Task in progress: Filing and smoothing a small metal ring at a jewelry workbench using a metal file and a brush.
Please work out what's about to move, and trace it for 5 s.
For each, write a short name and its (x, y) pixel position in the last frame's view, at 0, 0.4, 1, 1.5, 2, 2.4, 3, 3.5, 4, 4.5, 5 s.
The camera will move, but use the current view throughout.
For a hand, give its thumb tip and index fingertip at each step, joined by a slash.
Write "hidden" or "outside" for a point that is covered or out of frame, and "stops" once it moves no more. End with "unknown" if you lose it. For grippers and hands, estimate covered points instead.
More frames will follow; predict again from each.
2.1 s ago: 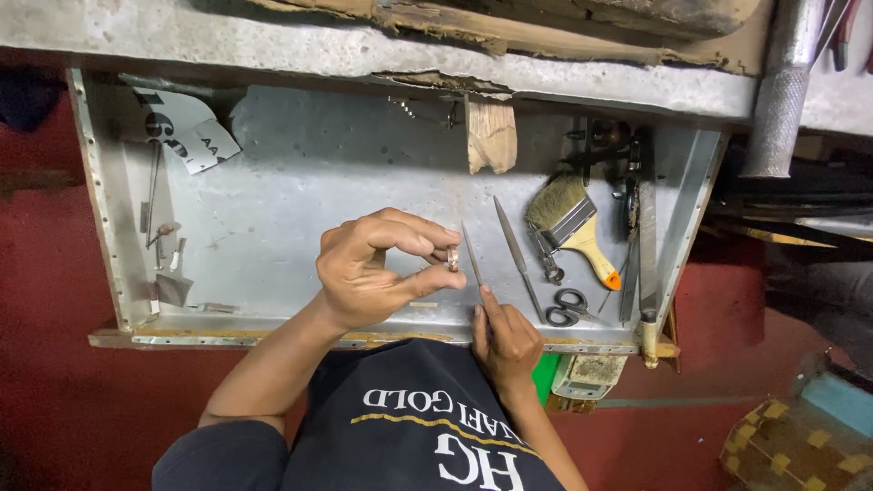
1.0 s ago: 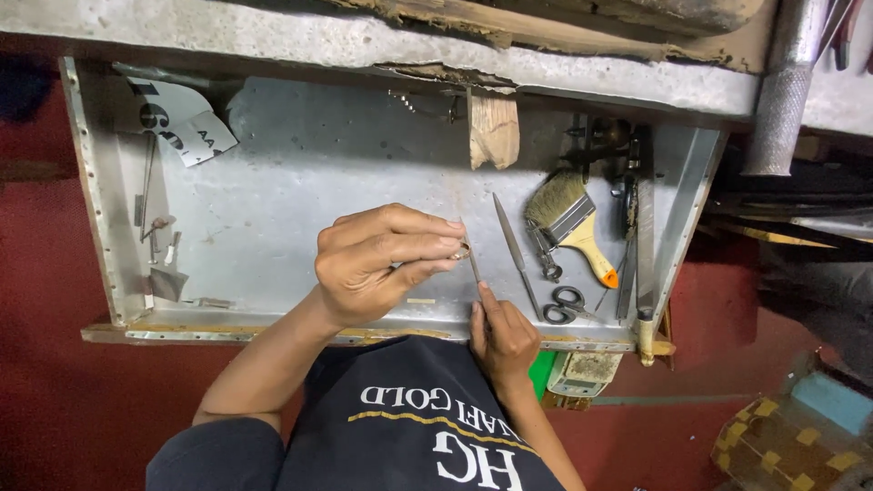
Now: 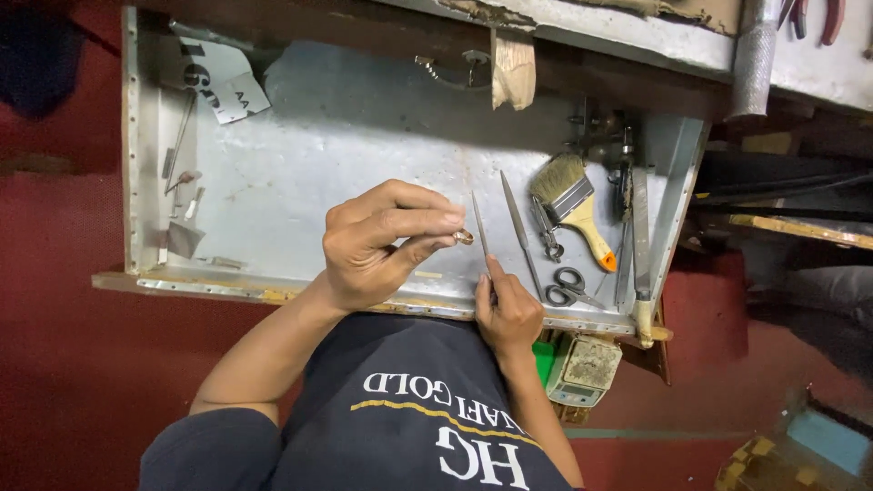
small metal ring: (462, 237) (445, 282) (442, 303) (479, 288) (491, 287) (481, 255) (494, 202) (498, 193) (504, 195) (500, 183) (491, 130)
tapered flat metal file: (521, 235) (521, 235) (521, 235) (519, 235) (519, 235) (558, 237) (563, 196) (548, 187) (561, 208) (541, 194) (514, 186)
left hand: (455, 232)/(463, 219) (447, 265)/(461, 261) (447, 308)/(411, 249) (483, 307)/(464, 278) (492, 301)/(487, 291) (471, 260)/(472, 255) (488, 188)/(489, 185) (482, 180)/(491, 178) (500, 188)/(507, 173) (502, 182)/(499, 180) (481, 132)/(487, 135)
right hand: (487, 274)/(488, 257) (486, 275)/(488, 258) (487, 277)/(487, 261) (520, 269)/(522, 258) (528, 260)/(533, 243) (566, 265)/(557, 254) (504, 208)/(500, 205) (496, 209)/(491, 194) (496, 205)/(498, 187) (495, 195)/(493, 174) (530, 216)/(528, 196)

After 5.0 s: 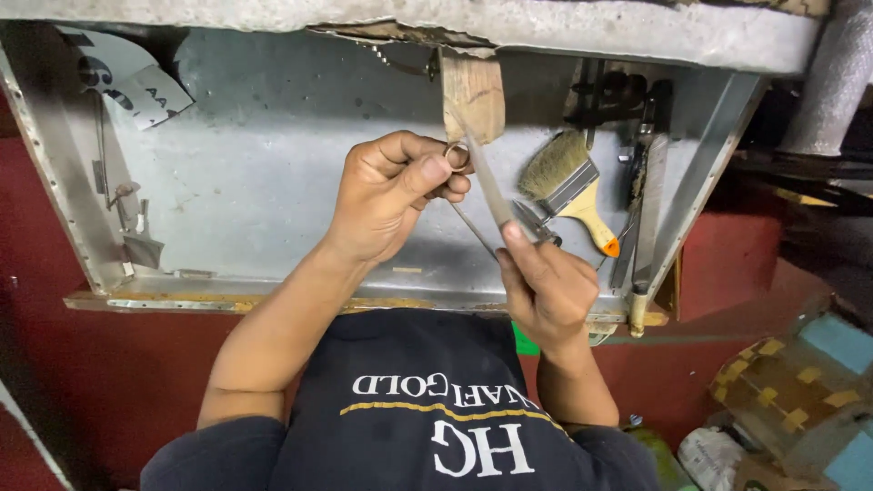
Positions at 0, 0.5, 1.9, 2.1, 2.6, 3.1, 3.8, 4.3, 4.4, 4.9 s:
tapered flat metal file: (495, 200) (518, 155) (460, 196) (416, 182) (419, 179) (458, 208) (438, 215) (416, 204) (394, 195) (445, 214)
right hand: (508, 250)/(505, 232) (510, 226)/(502, 211) (510, 220)/(507, 208) (495, 201)/(488, 187) (493, 199)/(489, 183) (506, 236)/(507, 224) (492, 233)/(500, 223) (483, 217)/(482, 206) (473, 206)/(475, 190) (495, 234)/(496, 223)

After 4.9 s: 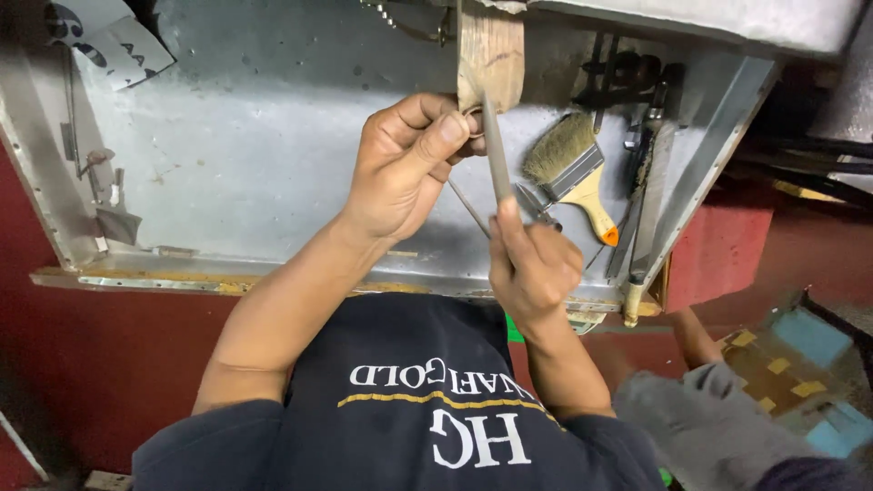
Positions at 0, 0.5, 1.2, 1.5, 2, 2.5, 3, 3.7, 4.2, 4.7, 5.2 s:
tapered flat metal file: (499, 175) (489, 154) (502, 166) (501, 164) (494, 145) (476, 125) (502, 179) (502, 170) (488, 148) (470, 108) (513, 131)
right hand: (502, 216)/(506, 204) (495, 196)/(496, 182) (514, 206)/(515, 195) (518, 211)/(520, 201) (521, 189)/(503, 174) (486, 182)/(487, 165) (510, 218)/(507, 205) (512, 212)/(516, 203) (500, 192)/(501, 177) (483, 169)/(491, 150) (503, 181)/(522, 169)

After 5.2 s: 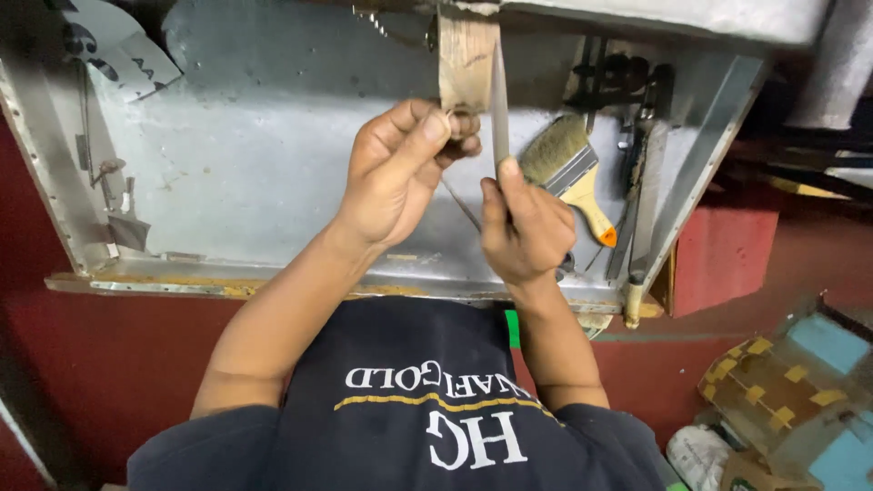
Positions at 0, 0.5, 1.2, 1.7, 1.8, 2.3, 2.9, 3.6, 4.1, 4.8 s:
small metal ring: (460, 124) (489, 218) (459, 132) (456, 127) stops
tapered flat metal file: (501, 130) (555, 198) (483, 161) (487, 165) (488, 163) (461, 116) (493, 166) (499, 167) (474, 134) (493, 161)
left hand: (438, 124)/(447, 133) (461, 198)/(470, 235) (448, 136)/(457, 134) (442, 129)/(450, 132) (445, 129)/(451, 131) (446, 122)/(455, 126) (445, 124)/(453, 129) (448, 121)/(453, 125) (444, 123)/(452, 126) (440, 123)/(446, 125)
right hand: (493, 179)/(509, 165) (500, 218)/(504, 210) (499, 220)/(497, 197) (504, 215)/(501, 197) (506, 207)/(497, 188) (487, 172)/(477, 153) (524, 202)/(500, 190) (529, 208)/(509, 197) (506, 174)/(487, 164) (522, 202)/(502, 189)

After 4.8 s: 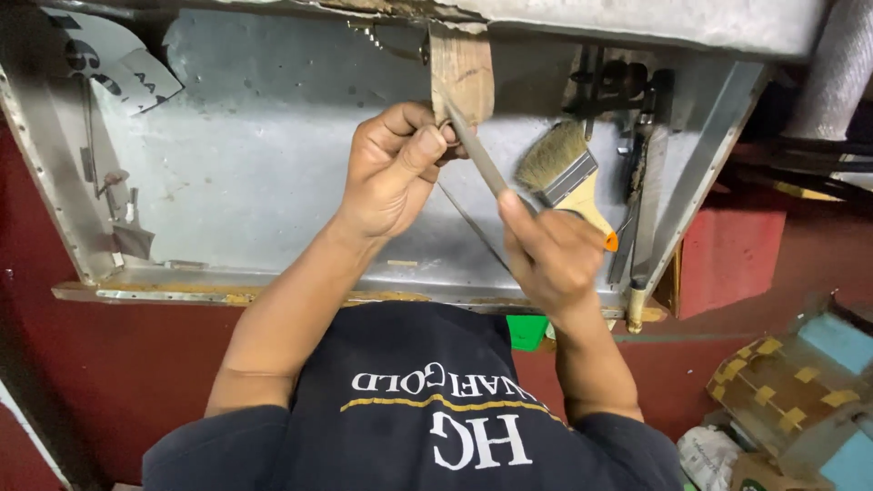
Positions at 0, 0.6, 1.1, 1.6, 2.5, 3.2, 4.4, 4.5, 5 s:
tapered flat metal file: (488, 170) (473, 148) (481, 176) (456, 128) (483, 181) (492, 181) (482, 166) (449, 115) (477, 156)
right hand: (518, 211)/(497, 198) (506, 184)/(489, 173) (496, 212)/(488, 199) (463, 179)/(469, 171) (485, 214)/(488, 207) (498, 216)/(497, 205) (504, 198)/(491, 187) (482, 166)/(469, 154) (511, 199)/(491, 186)

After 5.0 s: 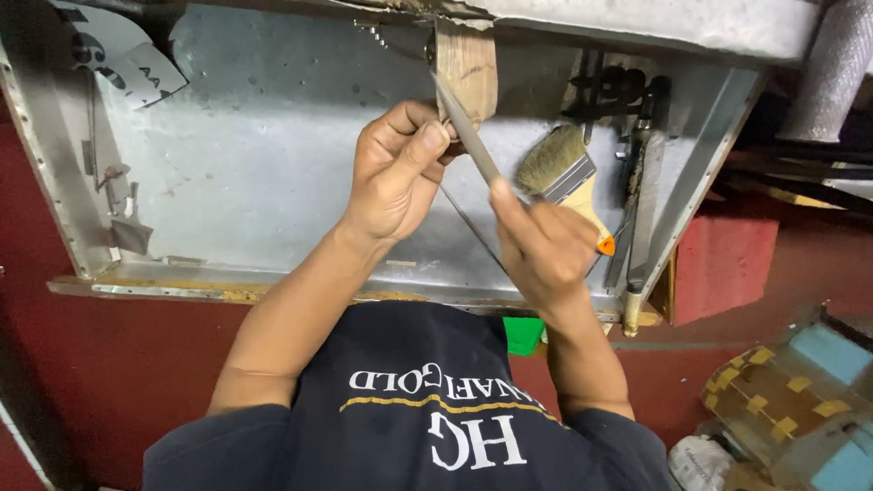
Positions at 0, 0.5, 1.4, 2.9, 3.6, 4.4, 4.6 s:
small metal ring: (452, 131) (450, 131) (450, 130) (450, 131) (444, 194) (426, 186) (414, 181)
tapered flat metal file: (479, 154) (472, 167) (477, 132) (489, 169) (517, 237) (498, 260) (498, 260)
left hand: (441, 128)/(450, 133) (439, 129)/(445, 134) (435, 130)/(441, 137) (435, 130)/(443, 132) (446, 209)/(435, 182) (428, 200)/(427, 190) (414, 183)/(419, 175)
right hand: (512, 198)/(492, 184) (516, 206)/(489, 195) (494, 172)/(489, 161) (516, 208)/(503, 197) (521, 254)/(514, 239) (604, 257)/(621, 235) (558, 225)/(576, 213)

